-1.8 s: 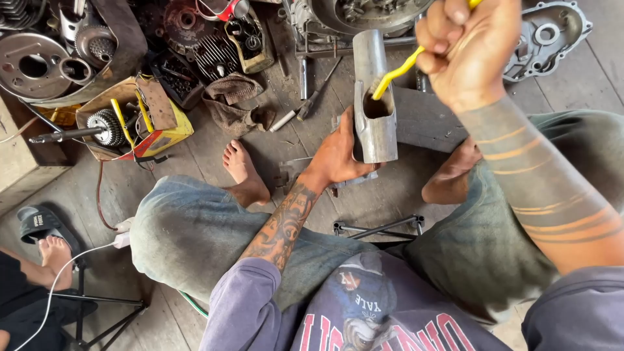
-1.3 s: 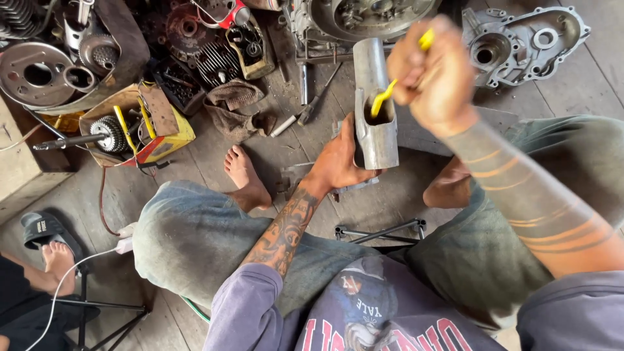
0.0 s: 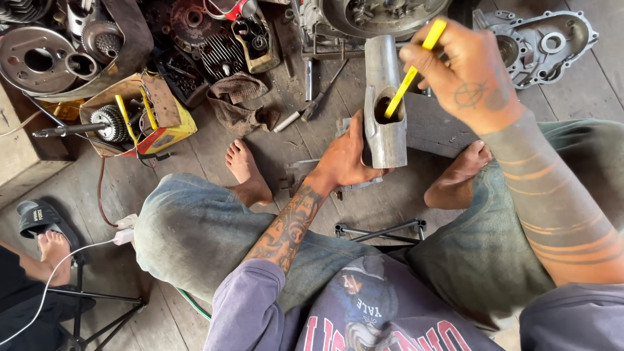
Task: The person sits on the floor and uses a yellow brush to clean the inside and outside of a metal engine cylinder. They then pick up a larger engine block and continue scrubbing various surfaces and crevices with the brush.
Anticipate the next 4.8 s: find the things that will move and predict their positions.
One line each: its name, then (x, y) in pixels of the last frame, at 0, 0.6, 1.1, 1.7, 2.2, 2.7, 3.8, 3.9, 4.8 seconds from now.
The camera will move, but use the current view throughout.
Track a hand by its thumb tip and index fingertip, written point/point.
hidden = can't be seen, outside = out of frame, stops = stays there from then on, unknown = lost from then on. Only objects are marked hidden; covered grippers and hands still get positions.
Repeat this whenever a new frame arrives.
yellow-handled wire brush: (413, 71) (412, 78) (422, 67) (422, 75) (424, 78) (424, 79) (413, 84) (417, 79) (427, 74)
left hand: (390, 169)/(364, 108) (390, 170)/(366, 108) (390, 171)/(368, 110) (391, 173)/(371, 112) (393, 178)/(371, 110) (393, 174)/(372, 108) (395, 175)/(373, 116) (395, 176)/(374, 117) (394, 175)/(371, 111)
right hand: (402, 49)/(411, 60) (403, 58)/(418, 69) (416, 40)/(430, 49) (420, 42)/(432, 56) (417, 47)/(433, 65) (418, 54)/(431, 64) (405, 65)/(417, 76) (413, 50)/(420, 57) (427, 41)/(426, 71)

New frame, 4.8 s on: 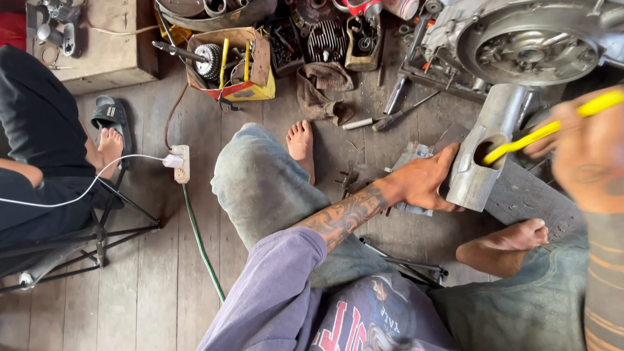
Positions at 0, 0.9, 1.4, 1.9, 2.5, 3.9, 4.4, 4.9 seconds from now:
yellow-handled wire brush: (546, 130) (534, 131) (523, 135) (562, 127) (539, 142) (539, 130) (529, 135) (527, 134)
right hand: (563, 100)/(545, 127) (544, 112)/(550, 116) (527, 117)/(534, 123) (589, 97)/(594, 105) (543, 128)/(529, 139) (553, 117)/(530, 126) (538, 116)/(523, 130) (533, 115)/(522, 133)

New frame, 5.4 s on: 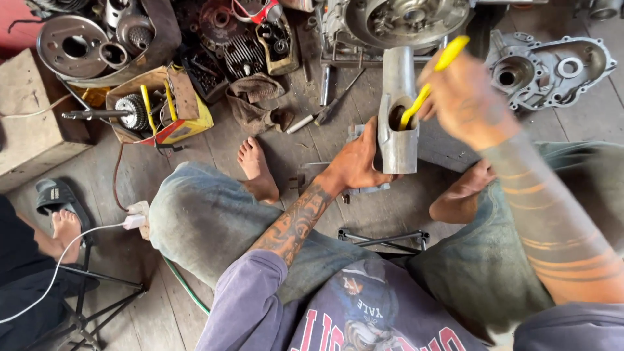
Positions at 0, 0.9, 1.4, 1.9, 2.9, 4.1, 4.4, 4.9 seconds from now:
yellow-handled wire brush: (427, 90) (420, 89) (408, 101) (412, 98) (416, 96) (417, 97) (415, 96) (413, 94)
right hand: (425, 69)/(418, 86) (420, 71)/(416, 87) (405, 97)/(402, 109) (403, 88)/(402, 112) (419, 87)/(411, 103) (422, 97)/(412, 102) (420, 93)/(410, 103) (405, 91)/(407, 96)

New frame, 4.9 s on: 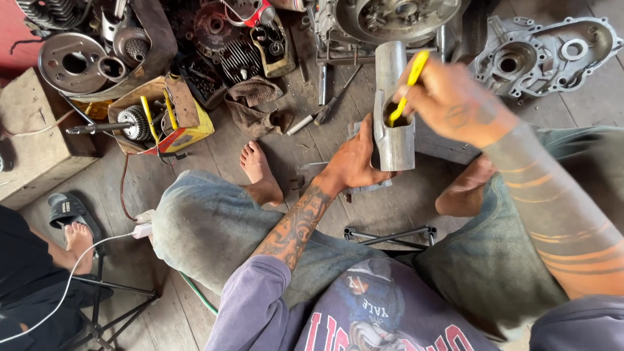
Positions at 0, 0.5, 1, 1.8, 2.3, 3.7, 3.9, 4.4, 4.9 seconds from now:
yellow-handled wire brush: (408, 90) (416, 76) (430, 60) (441, 57) (431, 56) (409, 52) (401, 79) (380, 87) (412, 44)
silver engine casing with tubular arm: (394, 123) (392, 122) (393, 121) (394, 123) (392, 123) (370, 118) stops
left hand: (396, 172)/(372, 110) (396, 171)/(373, 111) (398, 170)/(374, 109) (399, 173)/(375, 112) (396, 173)/(373, 112) (374, 171)/(355, 102) stops
right hand: (399, 88)/(402, 92) (410, 69)/(417, 68) (433, 44)/(437, 46) (445, 36)/(455, 39) (432, 42)/(440, 39) (417, 29)/(405, 47) (394, 74)/(391, 85) (372, 87)/(374, 84) (429, 8)/(424, 23)

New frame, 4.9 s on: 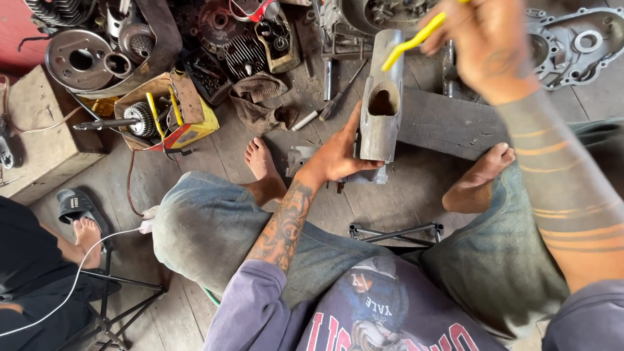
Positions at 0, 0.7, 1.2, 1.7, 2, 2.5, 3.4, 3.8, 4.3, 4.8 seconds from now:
yellow-handled wire brush: (423, 34) (398, 65) (416, 51) (388, 88) (409, 62) (398, 68) (425, 36) (415, 46) (410, 47) (405, 55)
right hand: outside/(436, 12) (396, 56)/(398, 59) (408, 49)/(418, 42) (382, 109)/(379, 107) (395, 75)/(396, 72) (387, 80)/(391, 80) (410, 42)/(413, 57) (401, 52)/(409, 53) (397, 54)/(405, 49) (394, 65)/(399, 60)

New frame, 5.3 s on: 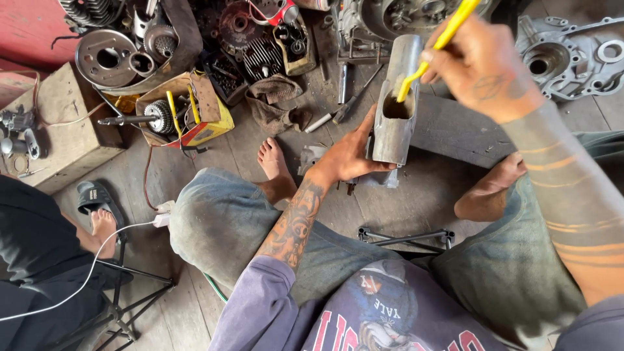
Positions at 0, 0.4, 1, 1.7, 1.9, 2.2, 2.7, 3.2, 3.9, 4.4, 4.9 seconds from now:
yellow-handled wire brush: (432, 54) (434, 55) (429, 60) (412, 76) (426, 62) (418, 68) (424, 63) (419, 67) (433, 55) (441, 46) (436, 54)
right hand: (426, 55)/(431, 49) (417, 67)/(421, 62) (418, 65)/(422, 61) (406, 82)/(410, 76) (415, 68)/(421, 62) (404, 76)/(413, 71) (413, 71)/(422, 63) (407, 73)/(414, 67) (423, 59)/(426, 57) (428, 46)/(431, 46) (428, 49)/(432, 52)

